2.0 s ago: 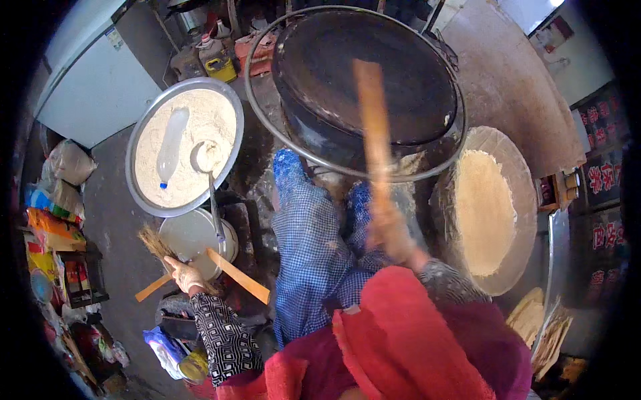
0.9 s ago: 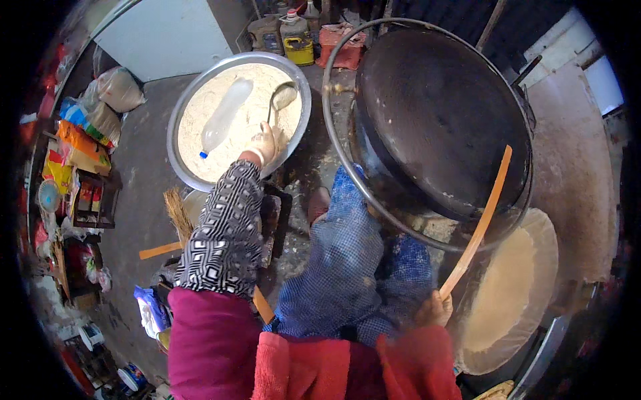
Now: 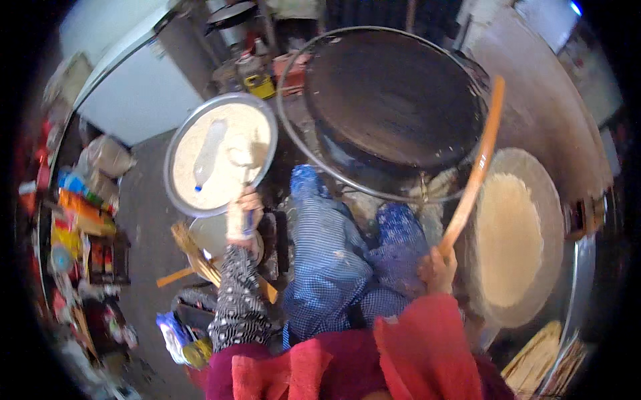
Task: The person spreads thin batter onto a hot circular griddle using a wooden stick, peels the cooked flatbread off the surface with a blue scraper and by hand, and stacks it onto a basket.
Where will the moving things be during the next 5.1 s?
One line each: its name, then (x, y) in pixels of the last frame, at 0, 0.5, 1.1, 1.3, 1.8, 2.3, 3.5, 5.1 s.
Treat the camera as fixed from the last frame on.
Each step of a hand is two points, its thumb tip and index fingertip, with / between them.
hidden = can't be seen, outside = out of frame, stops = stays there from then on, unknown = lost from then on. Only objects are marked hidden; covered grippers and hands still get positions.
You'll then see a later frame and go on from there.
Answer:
long wooden spreading stick: (480, 170) (429, 134) (453, 116) (459, 116) (456, 116) (396, 154) (441, 132) (431, 131)
metal ladle with blue handle: (246, 180) (210, 194) (394, 133) (400, 136) (407, 108) (220, 202) (240, 216) (240, 216)
left hand: (241, 186)/(240, 193) (206, 198)/(208, 205) (354, 159)/(372, 141) (356, 159)/(379, 140) (369, 150)/(380, 127) (225, 221)/(219, 214) (380, 208)/(376, 183) (374, 194)/(365, 171)
right hand: (436, 247)/(437, 248) (408, 210)/(404, 207) (436, 177)/(440, 180) (444, 175)/(447, 179) (437, 175)/(442, 172) (435, 211)/(439, 211) (460, 182)/(467, 184) (460, 180)/(466, 181)

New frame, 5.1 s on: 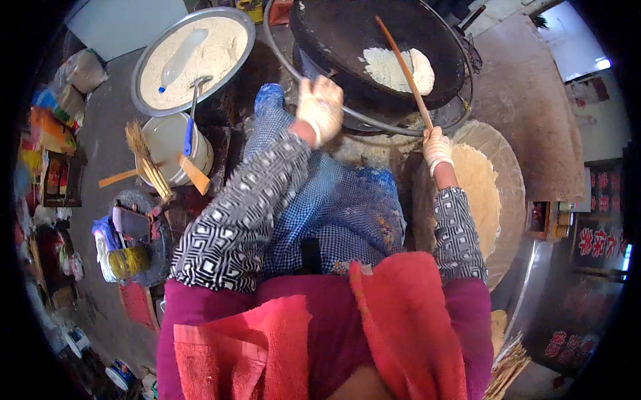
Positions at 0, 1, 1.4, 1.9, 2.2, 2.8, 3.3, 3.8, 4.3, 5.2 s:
long wooden spreading stick: (408, 75) (421, 70) (401, 67) (424, 73) (422, 72) (411, 66) (427, 76) (426, 78) (414, 76) (426, 81)
round black griddle with metal ring: (377, 45) (382, 36) (373, 33) (378, 34) (379, 35) (376, 30) (381, 35) stops
left hand: (334, 114)/(330, 90) (307, 102)/(308, 81) (312, 101)/(315, 80) (329, 121)/(332, 99) (314, 114)/(314, 91) (312, 104)/(307, 79) (317, 110)/(317, 88) (294, 85)/(293, 67) (335, 129)/(337, 102) (320, 109)/(319, 84)

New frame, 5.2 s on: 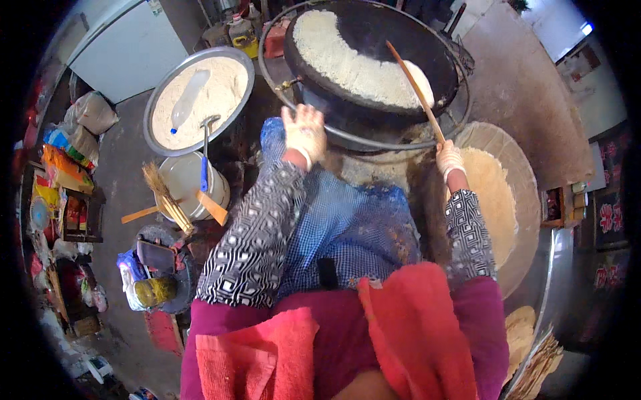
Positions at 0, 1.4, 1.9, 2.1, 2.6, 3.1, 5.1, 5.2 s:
long wooden spreading stick: (419, 93) (409, 95) (419, 84) (427, 87) (404, 97) (416, 79) (396, 80) (384, 85)
left hand: (323, 137)/(318, 114) (338, 141)/(332, 121) (331, 141)/(330, 123) (321, 133)/(318, 117) (301, 117)/(296, 103) (349, 149)/(347, 138) (296, 133)/(290, 111) (297, 131)/(291, 109)
right hand: (437, 142)/(444, 144) (439, 147)/(446, 147) (440, 140)/(445, 142) (442, 138)/(449, 139) (438, 150)/(444, 151) (435, 136)/(438, 137) (419, 134)/(425, 138) (421, 139)/(426, 141)

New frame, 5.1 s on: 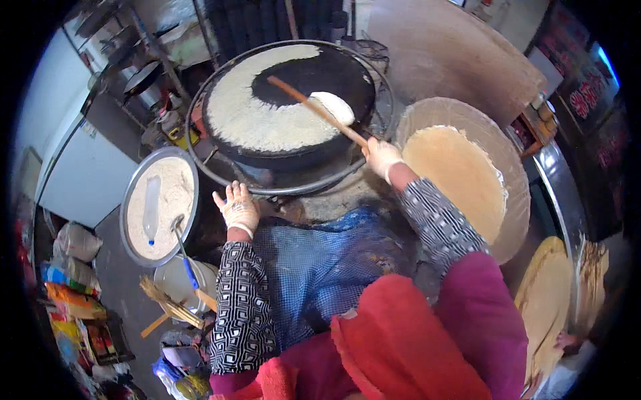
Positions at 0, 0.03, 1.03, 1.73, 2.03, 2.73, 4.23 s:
long wooden spreading stick: (320, 111) (312, 121) (351, 108) (337, 116) (335, 116) (356, 106) (349, 113)
round black griddle with metal ring: (289, 100) (291, 100) (287, 104) (283, 107) (281, 112) (279, 111) (297, 101)
left hand: (254, 202)/(241, 185) (254, 200)/(241, 183) (281, 200)/(272, 181) (284, 194)/(272, 177) (291, 197)/(284, 181) (269, 193)/(256, 177) (255, 199)/(244, 182)
right hand: (364, 150)/(372, 149) (367, 153)/(374, 152) (387, 144)/(396, 142) (388, 148)/(395, 145) (388, 148)/(394, 147) (394, 145)/(401, 143) (378, 151)/(380, 153)

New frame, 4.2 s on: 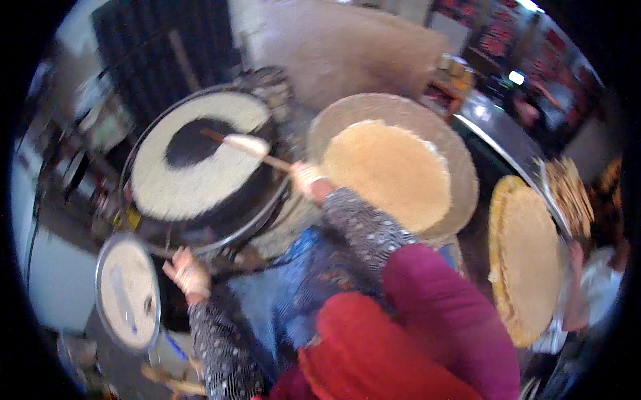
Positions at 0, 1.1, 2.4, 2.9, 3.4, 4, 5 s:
long wooden spreading stick: (252, 151) (236, 169) (239, 159) (237, 178) (236, 160) (237, 156) (230, 152)
round black griddle with metal ring: (202, 158) (193, 161) (190, 170) (189, 168) (191, 161) (192, 157) (185, 172)
left hand: (200, 264)/(185, 252) (227, 256)/(210, 242) (199, 257)/(189, 245) (212, 258)/(197, 243) (226, 264)/(208, 247) (195, 266)/(181, 253) (202, 263)/(188, 252)
right hand: (291, 176)/(295, 177) (291, 181)/(297, 177) (293, 175)/(301, 169) (296, 184)/(303, 180) (290, 177)/(297, 172) (291, 172)/(298, 169) (286, 165)/(292, 161)

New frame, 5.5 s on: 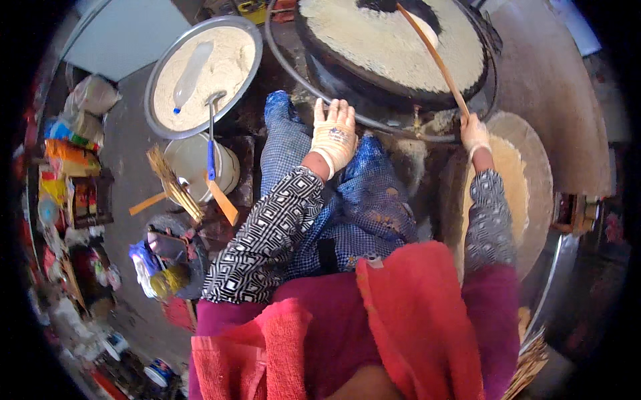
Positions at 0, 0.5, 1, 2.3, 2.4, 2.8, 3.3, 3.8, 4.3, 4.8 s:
long wooden spreading stick: (439, 60) (432, 59) (420, 55) (443, 61) (444, 58) (432, 60) (444, 58) (442, 66) (429, 69) (433, 64)
round black griddle with metal ring: (393, 36) (397, 33) (401, 27) (394, 28) (387, 29) (384, 34) (389, 33) (400, 29) stops
left hand: (351, 134)/(347, 108) (311, 116)/(308, 91) (308, 110)/(307, 82) (367, 135)/(363, 111) (368, 141)/(364, 117) (321, 112)/(318, 94) (300, 90)/(298, 70) (340, 135)/(340, 109) (290, 103)/(287, 80) (349, 141)/(343, 114)

